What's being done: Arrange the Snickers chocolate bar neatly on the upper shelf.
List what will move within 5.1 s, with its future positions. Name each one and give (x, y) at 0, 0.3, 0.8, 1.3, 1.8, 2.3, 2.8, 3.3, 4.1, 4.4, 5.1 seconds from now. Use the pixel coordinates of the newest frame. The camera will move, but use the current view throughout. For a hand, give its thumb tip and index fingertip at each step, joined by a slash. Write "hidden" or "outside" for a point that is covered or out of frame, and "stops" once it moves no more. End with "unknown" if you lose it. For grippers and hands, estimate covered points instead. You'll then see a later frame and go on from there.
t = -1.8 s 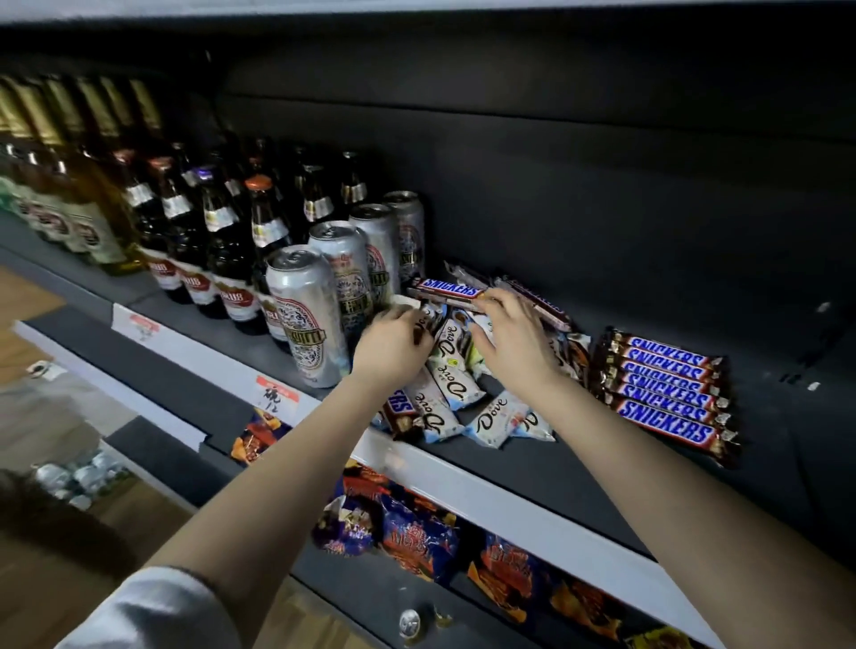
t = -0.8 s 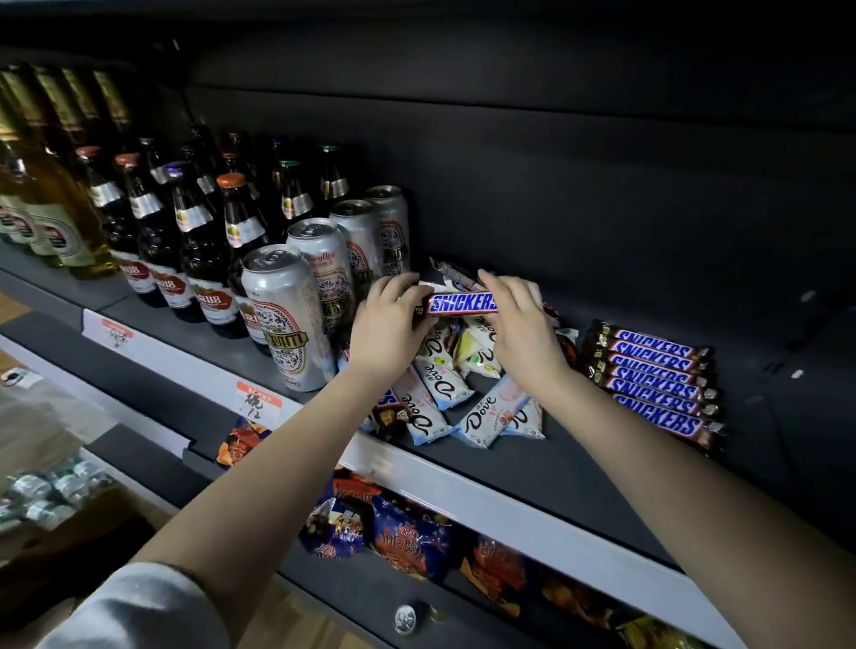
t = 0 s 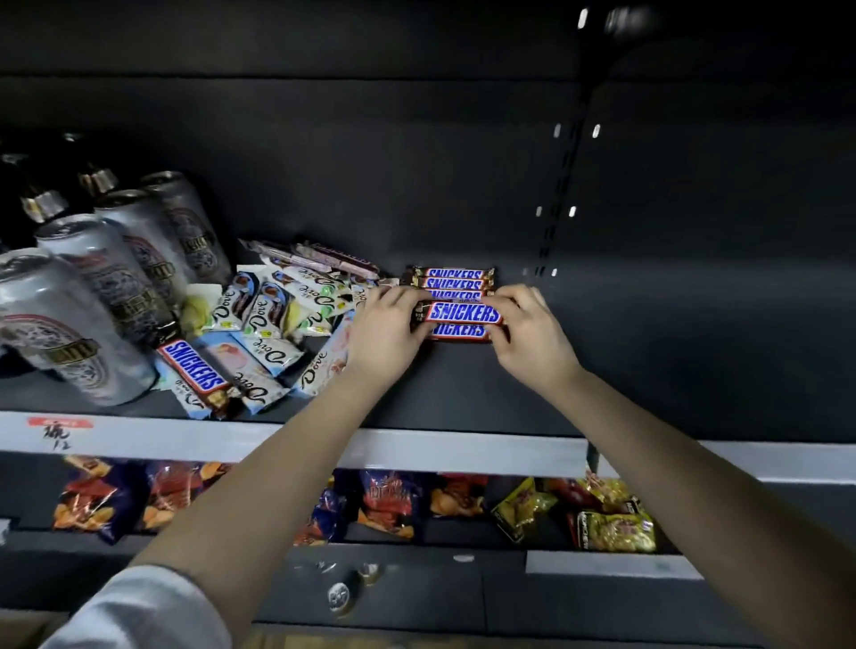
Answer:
Snickers bar: (461, 313) (461, 340) stops
Snickers bar: (194, 368) (194, 368) (194, 368) (194, 368) (181, 377) (192, 362) (316, 326) (461, 349) (459, 358) (459, 356) (467, 358)
left hand: (431, 323)/(425, 295) (429, 351)/(422, 326) (420, 349)/(413, 315) (323, 379)/(314, 353) (147, 413)/(149, 358) (178, 380)/(167, 334) (299, 338)/(290, 312) (441, 359)/(429, 331) (435, 368)/(424, 344) (436, 366)/(424, 342) (365, 312)/(363, 288)
right hand: (493, 325)/(488, 297) (486, 349)/(481, 321) (466, 360)/(474, 315) (374, 355)/(372, 326) (258, 382)/(260, 347) (219, 380)/(210, 337) (352, 341)/(341, 303) (488, 360)/(488, 333) (484, 372)/(485, 346) (484, 373)/(484, 344) (398, 330)/(403, 298)

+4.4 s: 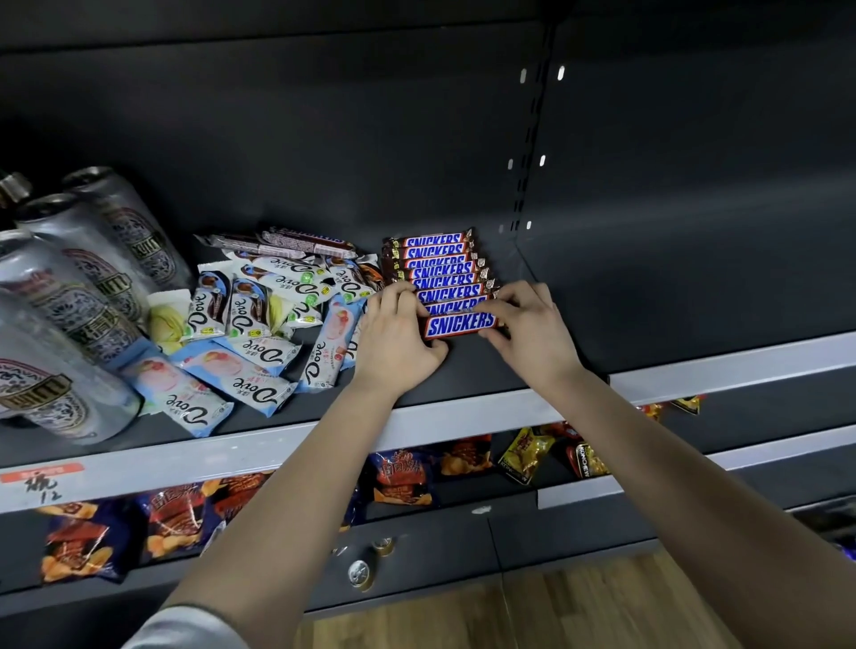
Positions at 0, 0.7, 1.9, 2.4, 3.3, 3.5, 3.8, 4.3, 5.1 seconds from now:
Snickers bar: (310, 242) (310, 242) (310, 242) (298, 246) (316, 239) (326, 241) (377, 251) (459, 313) (466, 333)
left hand: (438, 337)/(422, 315) (360, 294)/(353, 269) (209, 337)/(215, 302) (262, 260)/(263, 243) (284, 255)/(275, 218) (289, 253)/(285, 228) (338, 267)/(334, 239) (421, 330)/(411, 303) (426, 354)/(422, 328)
right hand: (486, 335)/(481, 307) (399, 306)/(397, 273) (252, 327)/(247, 302) (314, 272)/(308, 255) (342, 245)/(338, 224) (352, 245)/(344, 216) (398, 252)/(399, 226) (490, 326)/(485, 293) (499, 341)/(507, 307)

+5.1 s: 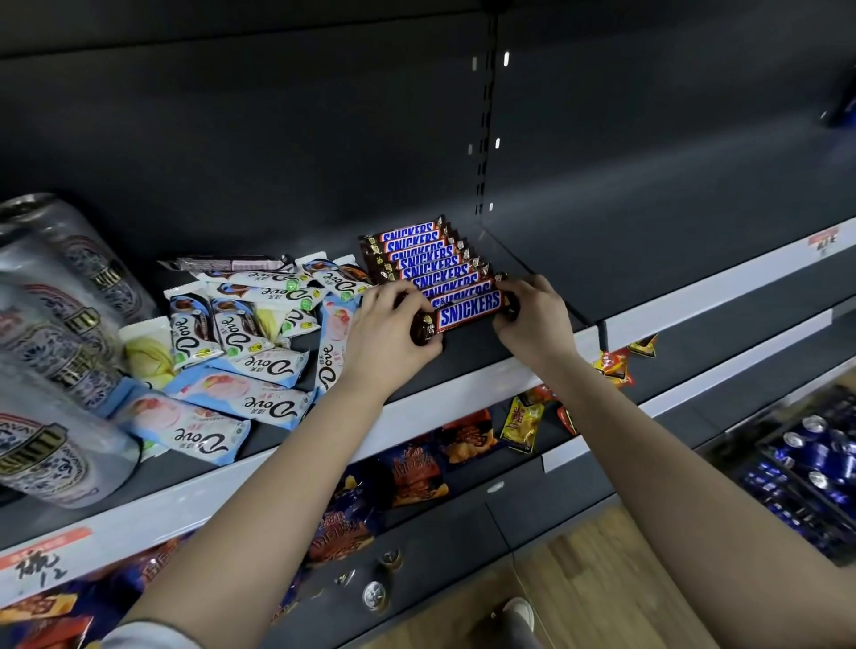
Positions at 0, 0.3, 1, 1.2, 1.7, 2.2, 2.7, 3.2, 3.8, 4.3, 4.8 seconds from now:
Snickers bar: (230, 265) (230, 265) (230, 265) (230, 265) (202, 268) (211, 268) (225, 307) (328, 283) (484, 323) stops
left hand: (435, 336)/(426, 312) (439, 336)/(429, 311) (381, 298)/(372, 275) (275, 313)/(269, 293) (200, 325)/(182, 308) (207, 328)/(184, 313) (209, 330)/(182, 298) (305, 301)/(281, 283) (450, 345)/(441, 319) (450, 347)/(433, 326) (456, 341)/(437, 312)
right hand: (500, 311)/(498, 279) (503, 312)/(501, 280) (427, 281)/(419, 242) (341, 291)/(325, 257) (238, 284)/(232, 250) (230, 283)/(235, 261) (259, 310)/(229, 286) (365, 285)/(348, 255) (520, 331)/(500, 304) (507, 319)/(514, 276) (508, 318)/(521, 262)

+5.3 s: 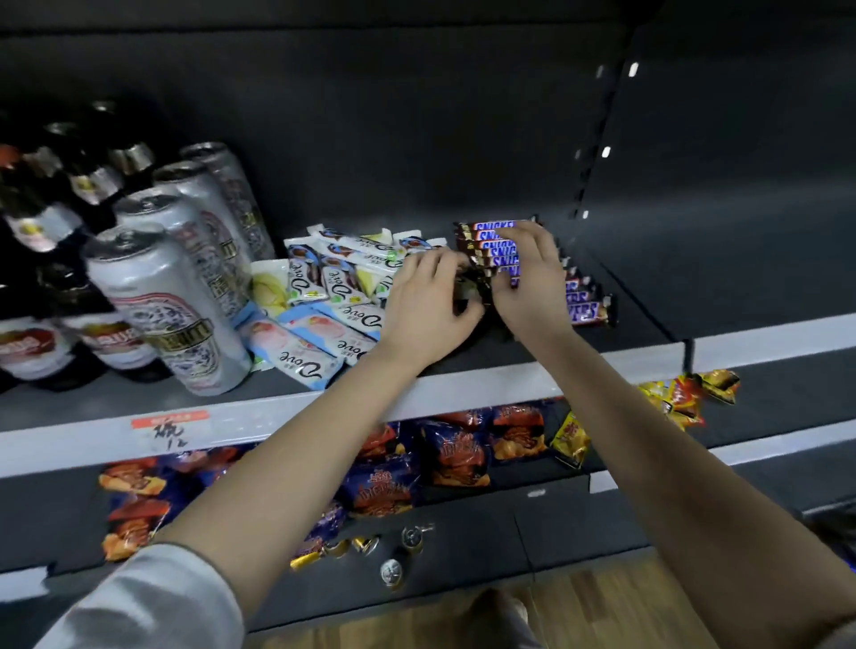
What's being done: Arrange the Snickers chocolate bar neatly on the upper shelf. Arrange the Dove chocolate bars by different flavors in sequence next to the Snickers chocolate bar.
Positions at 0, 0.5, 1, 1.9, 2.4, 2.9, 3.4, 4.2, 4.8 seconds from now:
white, blue and brown Dove bar: (340, 281) (340, 281) (350, 287) (358, 273) (415, 247) (512, 262) (578, 290) (636, 258) (604, 245)
left hand: (472, 297)/(459, 266) (351, 302)/(320, 270) (334, 301)/(344, 284) (337, 300)/(319, 266) (386, 288)/(343, 235) (490, 286)/(482, 260) (563, 288)/(563, 275) (595, 241)/(601, 235) (566, 232)/(571, 229)
right hand: (509, 274)/(501, 232) (351, 293)/(368, 254) (347, 306)/(352, 273) (362, 294)/(381, 254) (401, 279)/(427, 259) (543, 260)/(597, 232) (594, 317)/(605, 276) (656, 278)/(655, 245) (636, 249)/(618, 234)

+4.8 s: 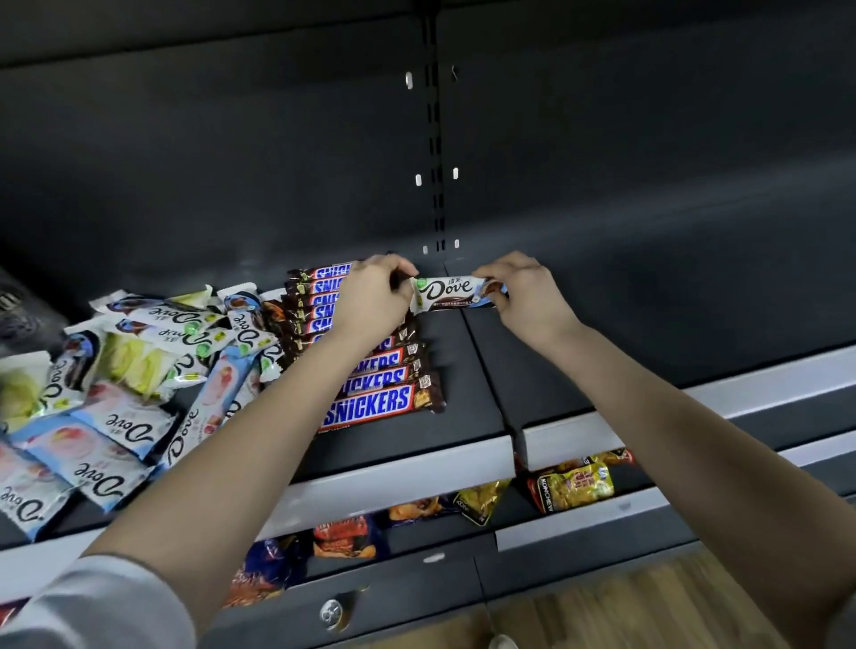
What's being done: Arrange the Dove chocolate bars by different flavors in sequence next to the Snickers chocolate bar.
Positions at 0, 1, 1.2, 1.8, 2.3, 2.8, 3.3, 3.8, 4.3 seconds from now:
white, blue and brown Dove bar: (455, 290) (432, 259) (431, 260) (435, 260) (435, 265) (432, 266) (431, 258) stops
right hand: (498, 291)/(478, 271) (471, 273)/(451, 252) (470, 273)/(455, 262) (468, 270)/(464, 258) (465, 270)/(463, 256) (450, 275)/(455, 251) (458, 270)/(456, 240) (466, 266)/(455, 250) (466, 269)/(453, 255)

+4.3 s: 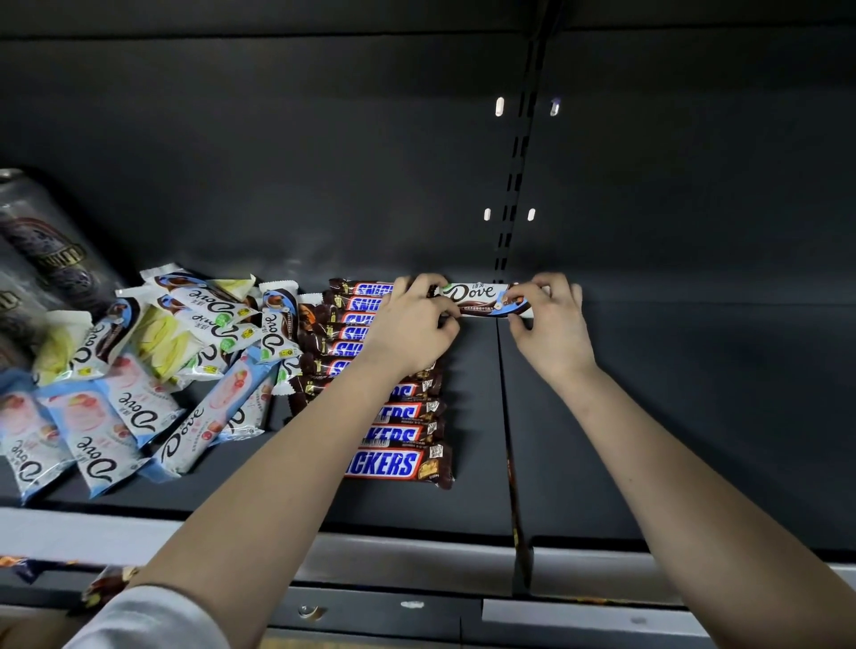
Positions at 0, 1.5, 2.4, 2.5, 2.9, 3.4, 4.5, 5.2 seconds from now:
white, blue and brown Dove bar: (183, 281) (197, 294) (205, 296) (222, 286) (320, 243) (510, 301) (491, 336) (483, 307)
left hand: (450, 312)/(459, 309) (157, 293)/(183, 282) (154, 311)/(140, 268) (177, 305)/(152, 257) (304, 257)/(298, 245) (480, 305)/(502, 286) (442, 315)/(426, 284) (440, 315)/(425, 281)
right hand: (519, 317)/(508, 298) (225, 290)/(216, 278) (222, 316)/(194, 276) (237, 308)/(211, 262) (313, 307)/(314, 262) (516, 332)/(492, 276) (516, 351)/(512, 321) (496, 325)/(479, 296)

